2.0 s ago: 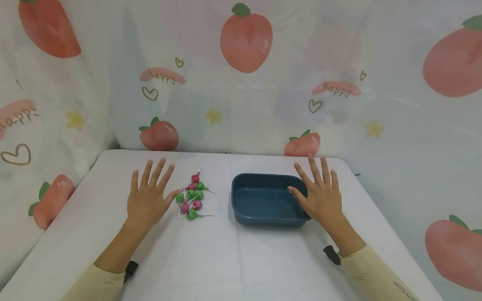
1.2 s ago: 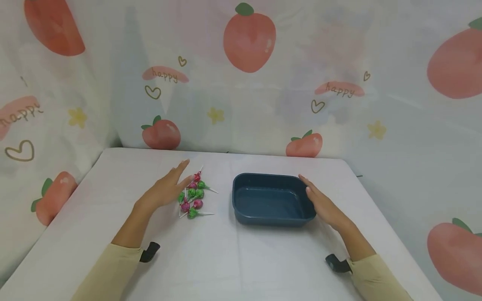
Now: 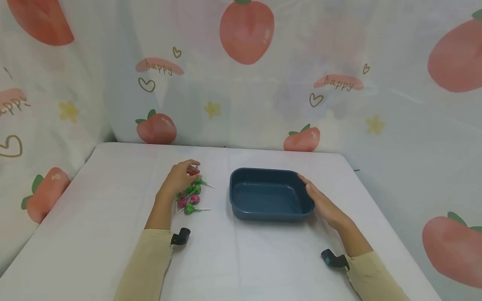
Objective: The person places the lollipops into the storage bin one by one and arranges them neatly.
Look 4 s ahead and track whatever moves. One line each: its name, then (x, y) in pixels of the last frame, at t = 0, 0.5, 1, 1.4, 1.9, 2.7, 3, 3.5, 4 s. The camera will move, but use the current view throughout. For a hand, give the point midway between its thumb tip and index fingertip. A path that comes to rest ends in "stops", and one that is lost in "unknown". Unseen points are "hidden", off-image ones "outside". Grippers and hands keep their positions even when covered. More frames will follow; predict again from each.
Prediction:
green lollipop: (200, 181) (200, 181) (199, 180) (203, 181) (202, 180) (211, 174) (218, 173) (228, 169) (247, 172)
left hand: (209, 170) (207, 176) (207, 177) (213, 177) (212, 180) (222, 174) (229, 173) (238, 168) (257, 173)

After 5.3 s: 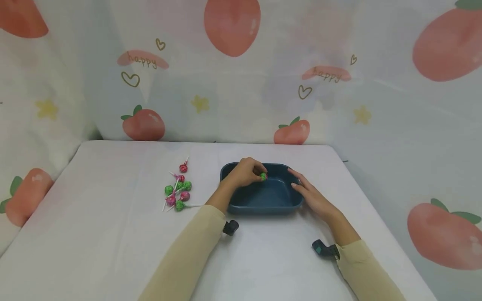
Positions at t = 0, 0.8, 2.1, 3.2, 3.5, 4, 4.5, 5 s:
left hand: (273, 176) (277, 180) (277, 176) (267, 173) (258, 172) (249, 175) (224, 173) (198, 174)

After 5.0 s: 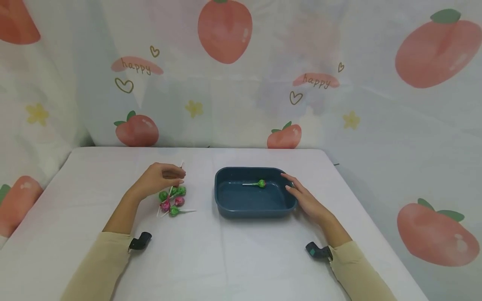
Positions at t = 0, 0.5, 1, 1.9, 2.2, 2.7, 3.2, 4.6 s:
green lollipop: (163, 196) (163, 196) (163, 196) (162, 193) (162, 192) (163, 192) (162, 190) (166, 180)
left hand: (192, 178) (180, 181) (177, 189) (173, 192) (173, 192) (175, 192) (174, 192) (176, 182)

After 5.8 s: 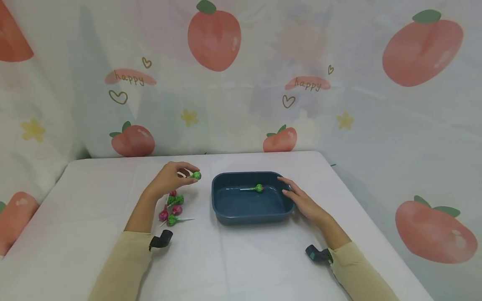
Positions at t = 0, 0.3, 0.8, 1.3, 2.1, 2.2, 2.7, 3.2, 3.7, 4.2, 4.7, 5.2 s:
green lollipop: (195, 175) (205, 176) (224, 175) (240, 179) (255, 186) (257, 186) (261, 190) stops
left hand: (207, 177) (215, 176) (235, 176) (251, 181) (265, 186) (266, 187) (272, 191) (272, 191) (270, 193) stops

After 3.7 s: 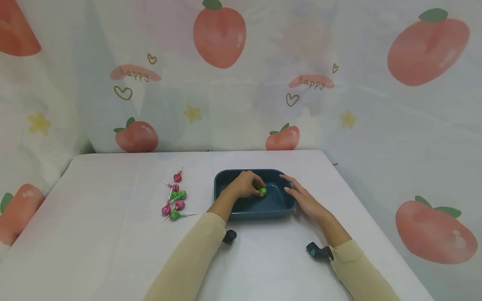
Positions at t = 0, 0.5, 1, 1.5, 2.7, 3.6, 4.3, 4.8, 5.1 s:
left hand: (272, 191) (271, 191) (270, 190) (269, 190) (272, 187) (260, 190) (249, 194) (233, 183) (224, 181)

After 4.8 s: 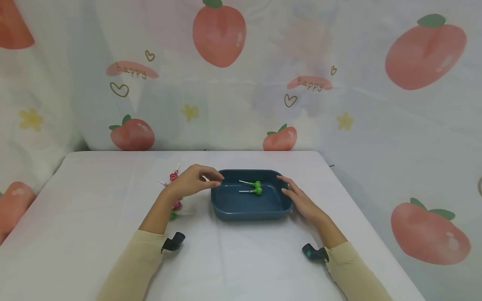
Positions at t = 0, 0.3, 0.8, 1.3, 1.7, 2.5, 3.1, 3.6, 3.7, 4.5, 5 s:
pink lollipop: (171, 187) (171, 187) (171, 187) (171, 187) (171, 187) (171, 187) (166, 184) (164, 186) (164, 186) (163, 184) (170, 174)
left hand: (230, 183) (222, 181) (210, 183) (203, 183) (198, 183) (188, 176) (179, 180) (174, 185) (173, 186) (174, 184) (181, 174)

